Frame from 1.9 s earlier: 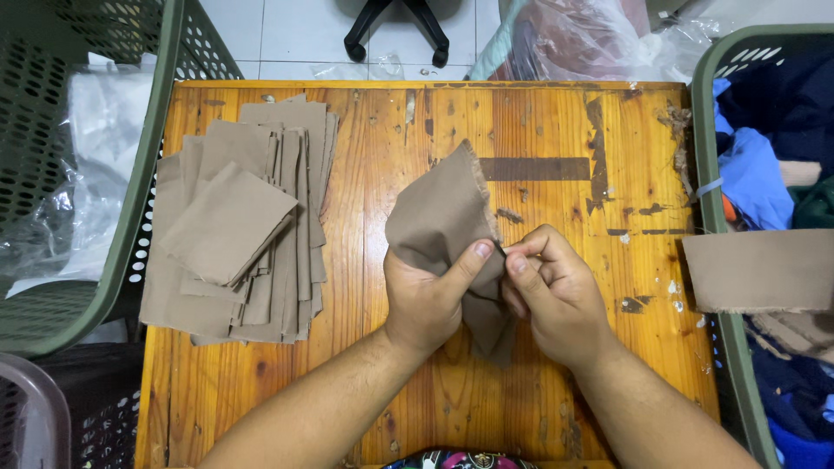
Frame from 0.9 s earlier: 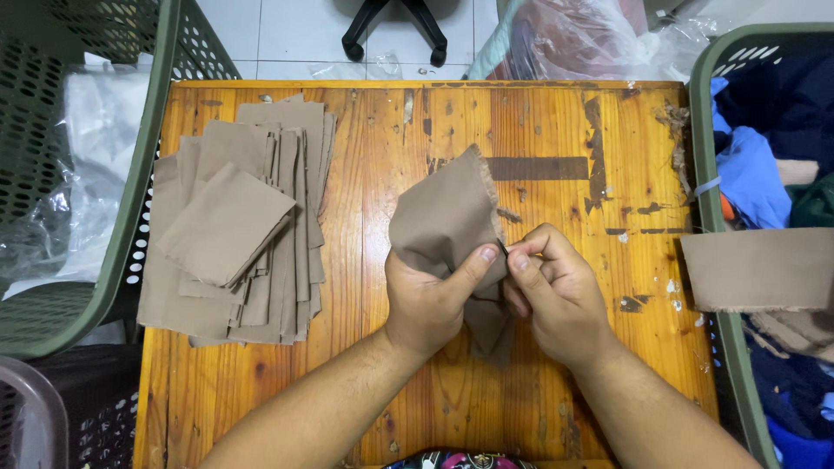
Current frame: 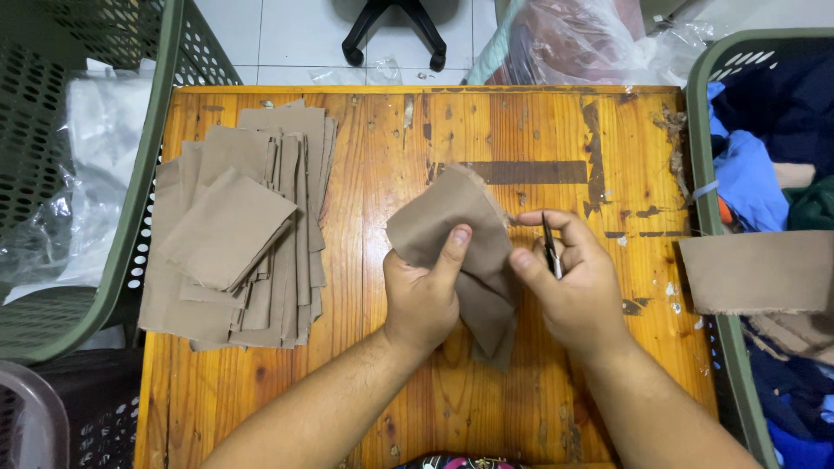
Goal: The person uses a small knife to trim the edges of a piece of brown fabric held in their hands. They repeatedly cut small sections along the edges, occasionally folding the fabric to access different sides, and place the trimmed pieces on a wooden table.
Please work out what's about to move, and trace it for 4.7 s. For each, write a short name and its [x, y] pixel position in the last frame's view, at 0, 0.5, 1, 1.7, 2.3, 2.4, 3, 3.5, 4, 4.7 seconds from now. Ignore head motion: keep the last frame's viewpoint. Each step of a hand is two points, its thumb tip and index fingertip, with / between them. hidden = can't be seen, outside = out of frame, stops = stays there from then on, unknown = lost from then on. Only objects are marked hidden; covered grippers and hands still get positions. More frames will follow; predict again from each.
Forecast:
brown fabric piece: [472, 248] [479, 250] [478, 261] [458, 268] [453, 278] [452, 278] [456, 280] [456, 284] [456, 284] [462, 286]
small black thread snips: [551, 248] [559, 243] [527, 232] [507, 260] [476, 263] [475, 263] [469, 267] [467, 267] [465, 265] [479, 256]
left hand: [460, 233]/[460, 214] [456, 232]/[445, 208] [462, 214]/[449, 206] [420, 200]/[437, 202] [423, 214]/[437, 213] [421, 215]/[435, 209] [425, 223]/[429, 213] [423, 228]/[431, 229] [422, 231]/[432, 233] [444, 234]/[441, 227]
right hand: [512, 254]/[524, 222] [524, 235]/[527, 235] [524, 240]/[511, 244] [516, 246]/[480, 237] [488, 265]/[466, 290] [486, 267]/[468, 294] [477, 272]/[459, 296] [476, 271]/[456, 293] [474, 270]/[453, 296] [487, 263]/[466, 285]

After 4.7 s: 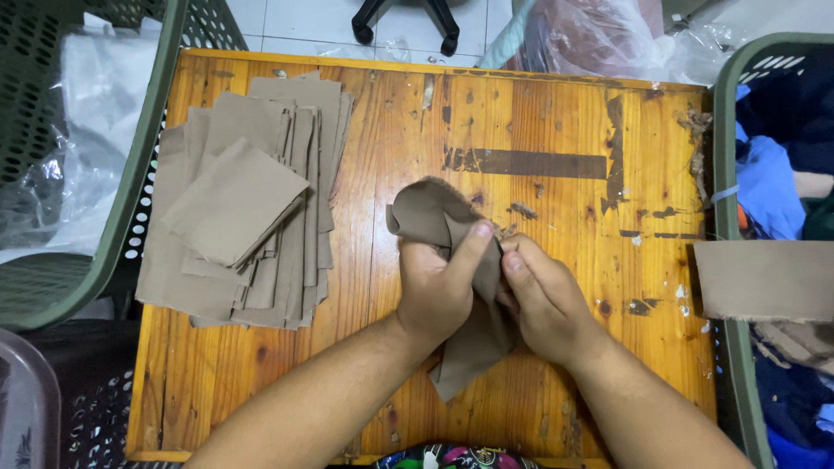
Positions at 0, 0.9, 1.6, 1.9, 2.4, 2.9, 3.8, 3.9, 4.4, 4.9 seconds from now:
brown fabric piece: [482, 276] [491, 278] [490, 278] [492, 278] [494, 282] [494, 278] [498, 284] [497, 283] [500, 288] [502, 289]
small black thread snips: [500, 246] [515, 242] stops
left hand: [468, 221]/[464, 214] [499, 228]/[491, 206] [496, 228]/[490, 208] [490, 225]/[472, 195] [501, 225]/[476, 201] [492, 219]/[488, 222] [503, 215]/[504, 223] [499, 214]/[503, 220] [515, 222]/[515, 232] [516, 227]/[514, 237]
right hand: [509, 254]/[484, 275] [524, 252]/[502, 270] [525, 251]/[506, 269] [524, 247]/[505, 263] [527, 248]/[509, 270] stops

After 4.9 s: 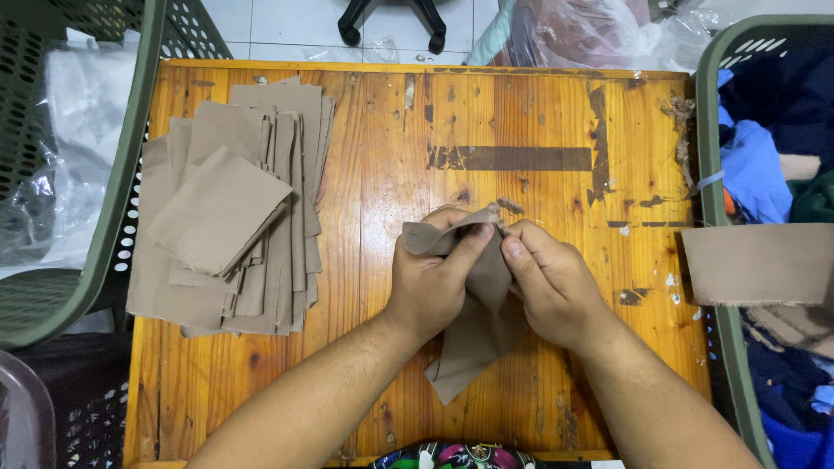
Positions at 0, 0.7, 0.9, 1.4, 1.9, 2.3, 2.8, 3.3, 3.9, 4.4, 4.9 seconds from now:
left hand: [493, 224]/[493, 234] [492, 219]/[492, 226] [492, 219]/[491, 229] [497, 221]/[495, 233] [486, 215]/[491, 223] [476, 210]/[485, 223] [483, 213]/[492, 227] [478, 213]/[479, 209] [491, 222]/[495, 230] stops

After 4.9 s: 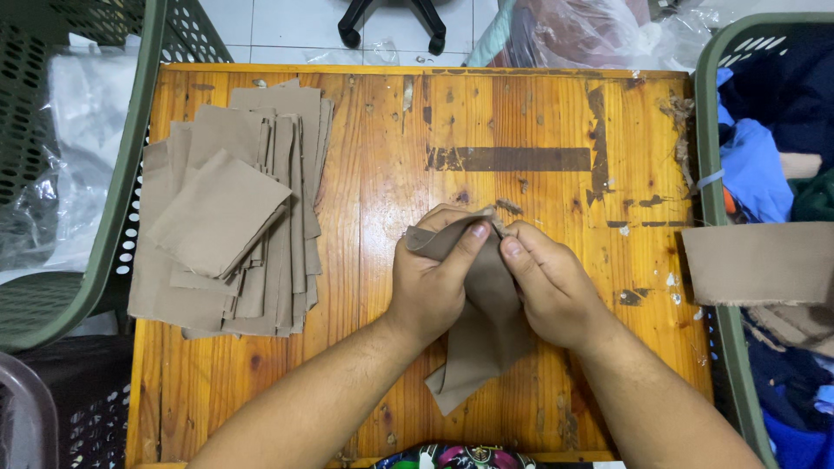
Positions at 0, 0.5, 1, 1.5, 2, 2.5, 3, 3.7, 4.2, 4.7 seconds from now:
left hand: [486, 222]/[492, 231] [487, 221]/[491, 233] [490, 226]/[497, 237] [460, 214]/[463, 224] [476, 217]/[474, 231] stops

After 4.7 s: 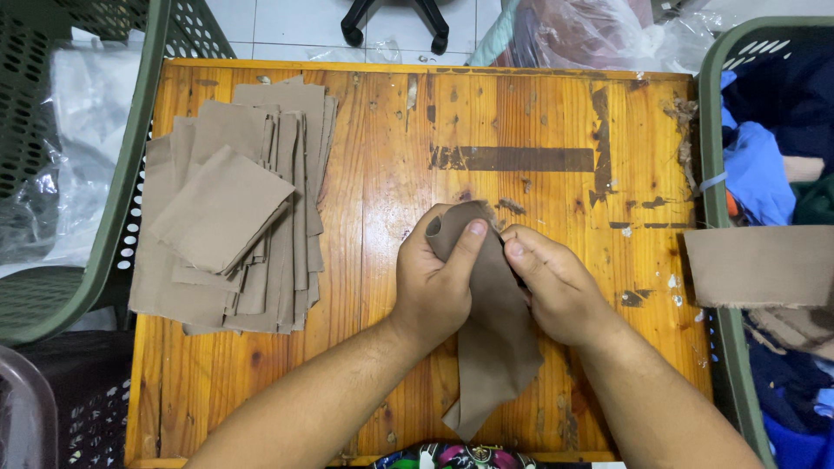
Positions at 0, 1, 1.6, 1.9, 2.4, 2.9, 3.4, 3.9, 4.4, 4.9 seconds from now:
left hand: [477, 217]/[481, 230] [478, 219]/[487, 238] [467, 217]/[479, 240] [470, 219]/[479, 238] [478, 219]/[484, 243] [479, 225]/[482, 245] [483, 224]/[486, 248] [487, 226]/[487, 252] [482, 223]/[485, 225] [471, 224]/[471, 244]

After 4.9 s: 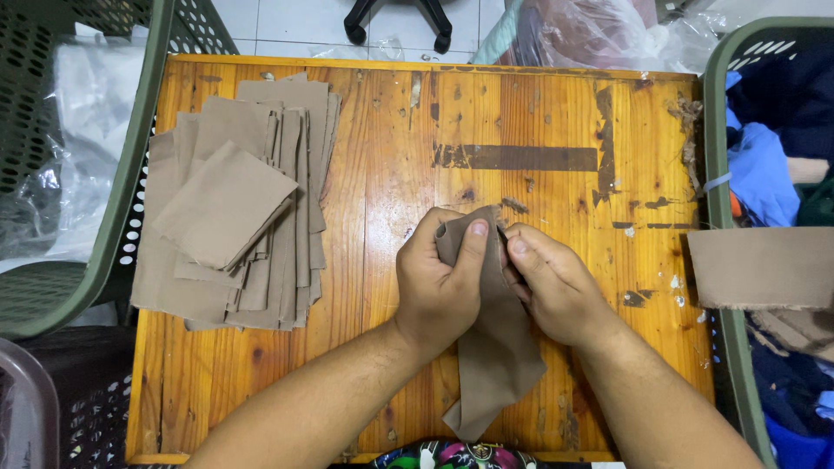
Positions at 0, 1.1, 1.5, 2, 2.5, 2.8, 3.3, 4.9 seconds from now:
brown fabric piece: [500, 306] [503, 310] [503, 310] [504, 312] [503, 313] [504, 314] [505, 315] [504, 333]
left hand: [475, 221]/[474, 242] [487, 227]/[491, 233] [481, 225]/[490, 229] [482, 226]/[491, 230] [487, 229]/[493, 236] [487, 230]/[493, 237] [489, 233]/[495, 243] [501, 224]/[501, 224]
right hand: [517, 240]/[497, 269] [520, 240]/[501, 268] [515, 241]/[492, 270] [515, 243]/[495, 272] [515, 239]/[498, 269] [516, 239]/[498, 269] [514, 239]/[496, 267] [653, 255]/[691, 194]

